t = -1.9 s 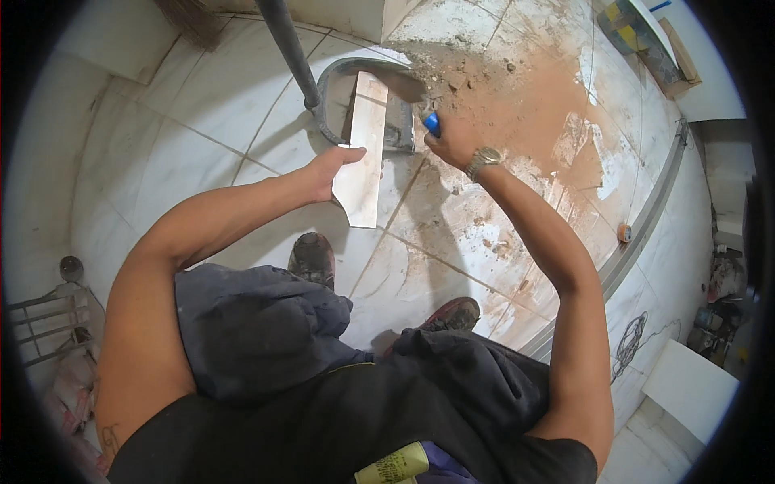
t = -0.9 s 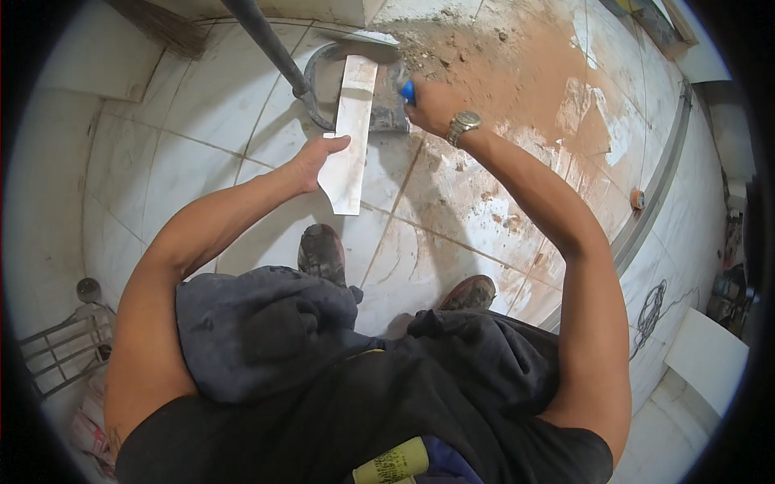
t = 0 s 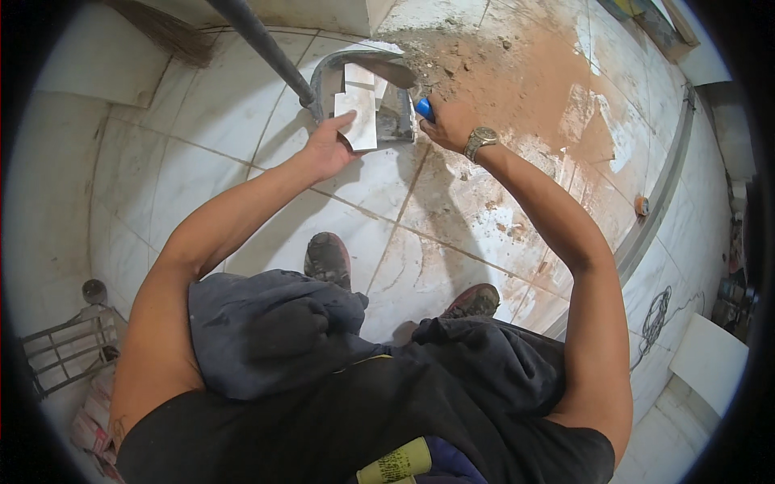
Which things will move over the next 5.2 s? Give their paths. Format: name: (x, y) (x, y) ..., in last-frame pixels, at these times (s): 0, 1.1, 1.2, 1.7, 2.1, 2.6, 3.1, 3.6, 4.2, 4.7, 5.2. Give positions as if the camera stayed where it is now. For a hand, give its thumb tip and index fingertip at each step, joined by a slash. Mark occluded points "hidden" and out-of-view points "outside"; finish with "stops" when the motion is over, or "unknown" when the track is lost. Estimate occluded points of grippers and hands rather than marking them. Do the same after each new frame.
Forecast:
trowel with blue handle: (409, 90) (527, 124) (579, 210) (509, 252) (609, 230) (622, 197) (576, 166) (574, 185) (549, 177) (419, 286) (480, 207)
long-handled gray dustpan: (358, 99) (358, 99) (358, 99) (358, 99) (358, 99) (358, 99) (358, 99) (358, 99) (358, 99) (358, 99) (321, 87)
white tile offcut: (356, 121) (344, 92) stops
left hand: (356, 109)/(366, 108) (330, 93)/(329, 91) (326, 93)/(327, 77) (284, 114)/(287, 110) (163, 64)/(167, 60) (177, 119)/(175, 122) (171, 123)/(171, 126) (180, 106)/(181, 106) (186, 89)/(193, 65) (275, 11)/(277, 9) (198, 9)/(196, 3)
right hand: (425, 117)/(433, 106) (513, 155)/(519, 155) (560, 216)/(561, 220) (496, 239)/(493, 249) (600, 221)/(596, 228) (609, 198)/(612, 201) (571, 177)/(576, 180) (569, 198)/(575, 202) (539, 189)/(545, 191) (444, 287)/(449, 270) (506, 215)/(511, 204)

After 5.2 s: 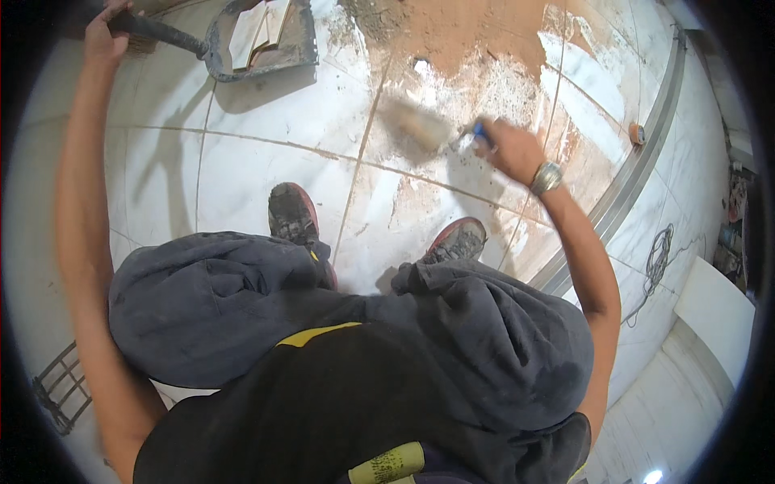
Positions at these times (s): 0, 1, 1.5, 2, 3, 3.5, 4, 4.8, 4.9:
trowel with blue handle: (451, 133) (448, 126) (467, 180) (544, 155) (510, 211) (539, 233) (510, 185) (543, 59) (513, 35)
long-handled gray dustpan: (262, 39) (255, 38) (264, 36) (316, 29) (307, 29) hidden hidden (313, 29) (312, 27)
left hand: (121, 5)/(119, 1) (125, 12)/(116, 12) (139, 6)/(129, 4) outside outside unknown
right hand: (482, 139)/(486, 127) (477, 134)/(482, 123) (500, 188)/(506, 177) (540, 171)/(539, 177) (496, 190)/(487, 196) (544, 255)/(550, 251) (534, 199)/(538, 186) (528, 58)/(533, 73) (499, 38)/(509, 53)

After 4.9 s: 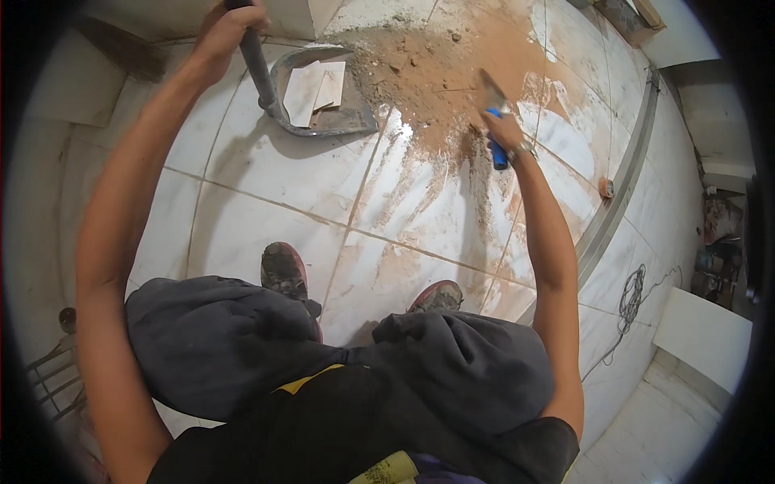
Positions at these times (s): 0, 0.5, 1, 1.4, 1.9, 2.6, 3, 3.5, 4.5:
trowel with blue handle: (495, 109) (366, 105) (417, 94) (549, 168) (452, 134) (403, 120) (551, 186) (497, 195) (501, 175)
long-handled gray dustpan: (318, 94) (316, 94) (329, 95) (321, 100) (351, 108) (346, 108) (340, 100) (322, 127) (349, 122)
left hand: (263, 14)/(258, 8) (288, 3)/(280, 3) (253, 31)/(255, 25) (231, 44)/(225, 39) (288, 49)/(286, 44) (281, 50)/(281, 47) (211, 61)/(201, 57) (235, 72)/(228, 67) (208, 106)/(201, 99)
right hand: (483, 112)/(491, 126) (368, 117)/(382, 128) (421, 118)/(435, 110) (544, 162)/(542, 173) (444, 142)/(447, 156) (408, 137)/(425, 139) (543, 185)/(542, 198) (494, 200)/(493, 211) (499, 190)/(508, 197)

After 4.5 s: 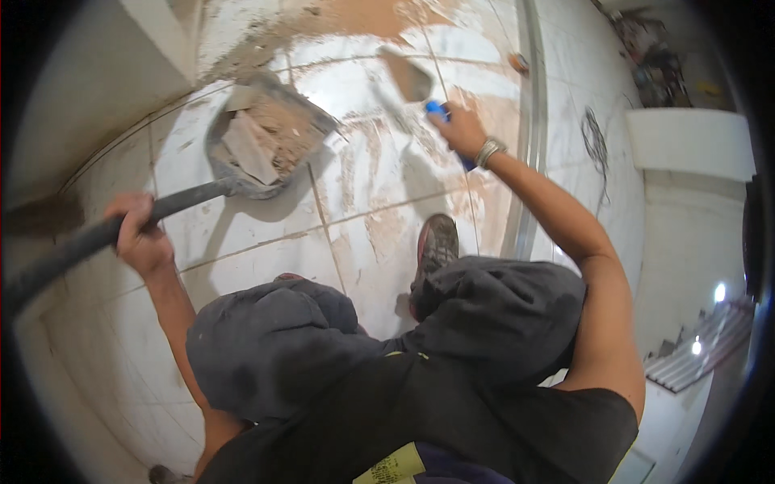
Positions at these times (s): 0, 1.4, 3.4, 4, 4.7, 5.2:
trowel with blue handle: (425, 100) (480, 121) (589, 186) (594, 340) (593, 369) (582, 369)
long-handled gray dustpan: (269, 137) (208, 153) stops
brown stick broom: (42, 218) hidden hidden (560, 173) (417, 333) (418, 141)
left hand: (146, 200)/(136, 199) (34, 212)/(29, 219) unknown
right hand: (431, 113)/(442, 115) (500, 149)/(510, 139) (596, 171)/(590, 179) (606, 325)/(607, 322) (593, 353)/(585, 356) (579, 359)/(570, 364)

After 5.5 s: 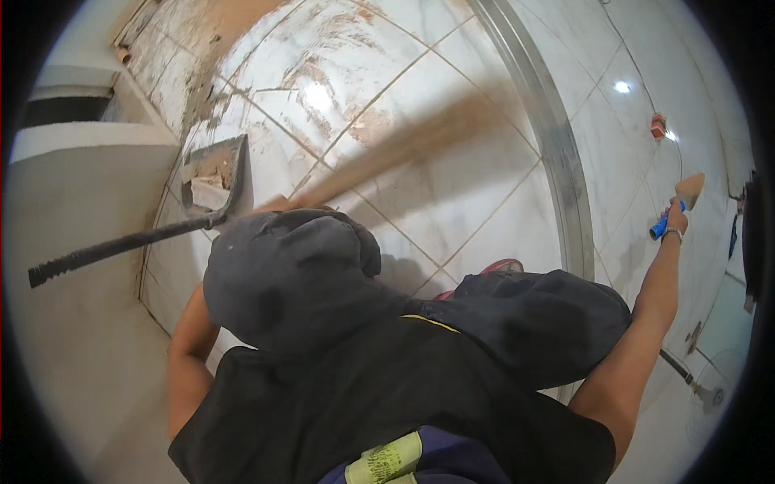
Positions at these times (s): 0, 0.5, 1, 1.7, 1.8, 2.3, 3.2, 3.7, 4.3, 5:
trowel with blue handle: (678, 204) (667, 166) (691, 189) (704, 202) (702, 204) (709, 232) outside (367, 38) (367, 49) (383, 34)
brown stick broom: (381, 155) (285, 66) (278, 18) (350, 28) (391, 71) outside outside outside outside outside
left hand: (287, 206)/(286, 177) (270, 161)/(257, 140) (279, 44)/(272, 37) (326, 64)/(323, 52) (332, 84)/(341, 62) (289, 7)/outside (289, 4)/(283, 7) outside outside outside
right hand: (671, 194)/(667, 204) (659, 157)/(655, 171) (681, 184)/(678, 196) (695, 201)/(693, 212) (693, 203)/(691, 214) (700, 232)/(697, 242) outside (389, 41)/(392, 35) (400, 48)/(395, 49) (397, 39)/(393, 37)

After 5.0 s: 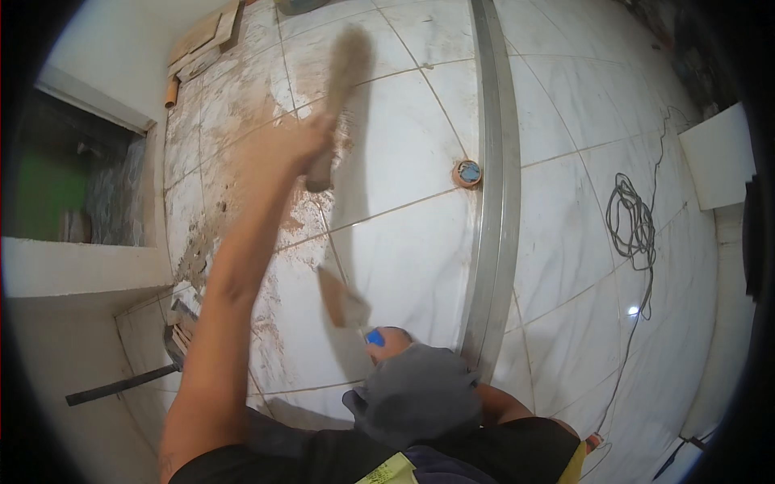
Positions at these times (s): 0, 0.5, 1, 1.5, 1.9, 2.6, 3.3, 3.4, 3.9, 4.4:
trowel with blue handle: (360, 322) (454, 88) (436, 84) (443, 72) (432, 82) (489, 219) (315, 108) (322, 102) (208, 246) (204, 218)
brown stick broom: (337, 103) (296, 212) (269, 243) (287, 245) (293, 241) (371, 129) (235, 208) (218, 202) (225, 196) (262, 159)
left hand: (332, 127)/(320, 135) (302, 300)/(283, 272) (287, 337)/(267, 311) (297, 338)/(278, 309) (306, 331)/(288, 303) (363, 160)/(354, 136) (239, 260)/(224, 236) (231, 262)/(214, 240) (236, 228)/(254, 216) (217, 217)/(235, 177)
right hand: (365, 343)/(369, 325) (448, 97)/(453, 99) (441, 91)/(447, 97) (443, 79)/(452, 87) (437, 90)/(445, 94) (473, 256)/(475, 253) (323, 105)/(314, 119) (326, 108)/(318, 122) (259, 230)/(254, 212) (278, 198)/(286, 204)

